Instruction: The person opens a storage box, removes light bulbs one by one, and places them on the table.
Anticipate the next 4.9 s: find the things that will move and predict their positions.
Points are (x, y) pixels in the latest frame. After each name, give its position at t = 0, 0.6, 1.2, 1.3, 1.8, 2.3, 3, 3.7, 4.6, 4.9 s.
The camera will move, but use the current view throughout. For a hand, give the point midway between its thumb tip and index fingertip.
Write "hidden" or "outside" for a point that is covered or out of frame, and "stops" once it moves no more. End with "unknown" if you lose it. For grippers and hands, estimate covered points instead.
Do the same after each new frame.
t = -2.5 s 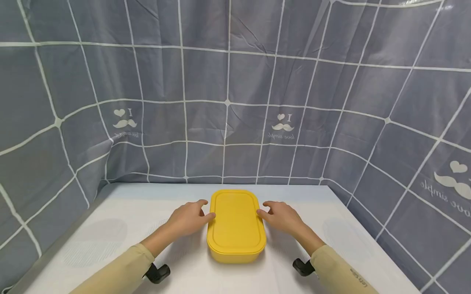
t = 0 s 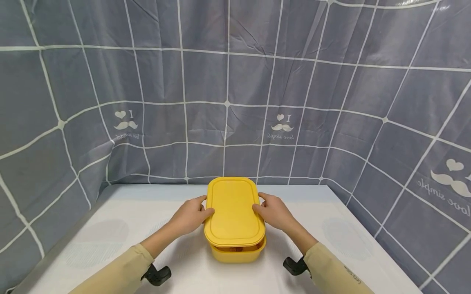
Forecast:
yellow plastic box lid: (234, 212) (230, 209) (214, 207) (211, 206) (197, 204) (181, 207) (170, 216) (166, 223) (165, 229) (165, 229)
left hand: (208, 203) (204, 202) (186, 199) (183, 198) (170, 197) (156, 200) (145, 212) (142, 219) stops
right hand: (252, 199) (248, 196) (231, 191) (228, 190) (215, 190) (201, 193) (189, 209) (185, 219) (181, 223) (181, 216)

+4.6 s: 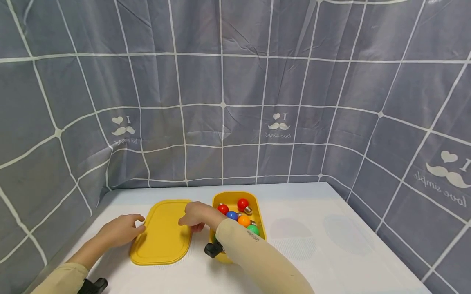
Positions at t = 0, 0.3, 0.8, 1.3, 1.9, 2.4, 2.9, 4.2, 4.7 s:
left hand: (141, 225) (141, 224) (159, 218) (185, 210) (200, 213) (206, 223) (211, 227) stops
right hand: (181, 225) (180, 217) (194, 206) (213, 205) (233, 205) (243, 207) (246, 204) (224, 188) (220, 193)

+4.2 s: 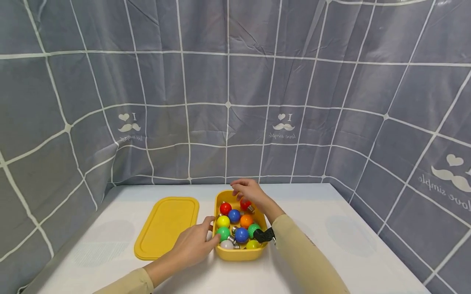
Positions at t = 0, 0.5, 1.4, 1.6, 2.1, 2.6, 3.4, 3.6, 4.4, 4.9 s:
red light bulb: (225, 208) (225, 208) (225, 208) (225, 208) (226, 209) (226, 209) (228, 203) (229, 200) (248, 190) (265, 190)
right hand: (228, 187) (224, 192) (225, 201) (225, 204) (224, 207) (225, 211) (225, 206) (227, 201) (246, 191) (263, 191)

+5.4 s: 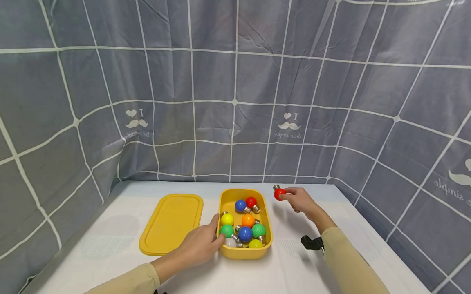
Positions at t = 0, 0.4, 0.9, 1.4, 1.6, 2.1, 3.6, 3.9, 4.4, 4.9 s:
red light bulb: (280, 194) (283, 198) (285, 205) (285, 206) (284, 205) (279, 206) stops
blue light bulb: (241, 206) (241, 206) (241, 206) (241, 206) (241, 206) (241, 206) (241, 206) (241, 206) (250, 216) (246, 215)
left hand: (219, 225) (219, 225) (219, 225) (219, 225) (219, 224) (219, 224) (224, 232) stops
right hand: (277, 195) (282, 200) (285, 205) (285, 205) (284, 204) (273, 194) (239, 200) (237, 203) (236, 209) (234, 209)

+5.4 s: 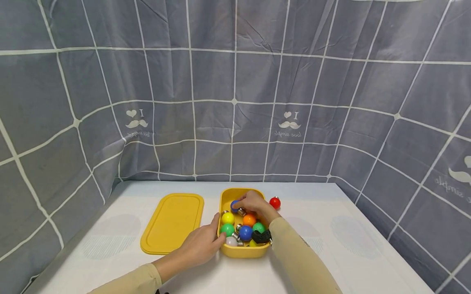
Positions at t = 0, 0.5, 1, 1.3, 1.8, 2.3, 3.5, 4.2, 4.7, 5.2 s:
blue light bulb: (236, 207) (236, 206) (235, 199) (239, 195) (255, 186) (272, 186) (286, 198) stops
right hand: (232, 208) (234, 208) (231, 201) (236, 194) (252, 186) (268, 185) (284, 198) (285, 199) (286, 195) (277, 189)

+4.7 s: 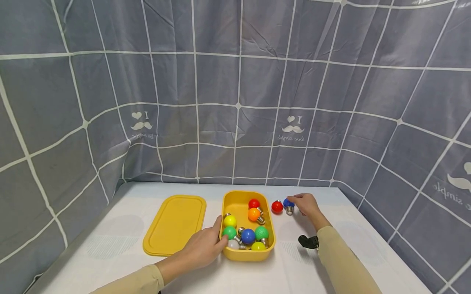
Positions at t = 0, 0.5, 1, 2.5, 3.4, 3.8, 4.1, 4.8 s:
red light bulb: (254, 204) (254, 204) (254, 204) hidden hidden (245, 211) (240, 211) (235, 210)
right hand: (289, 199) (279, 192) (267, 192) (244, 206) (250, 206) (245, 208) (240, 208) (236, 208)

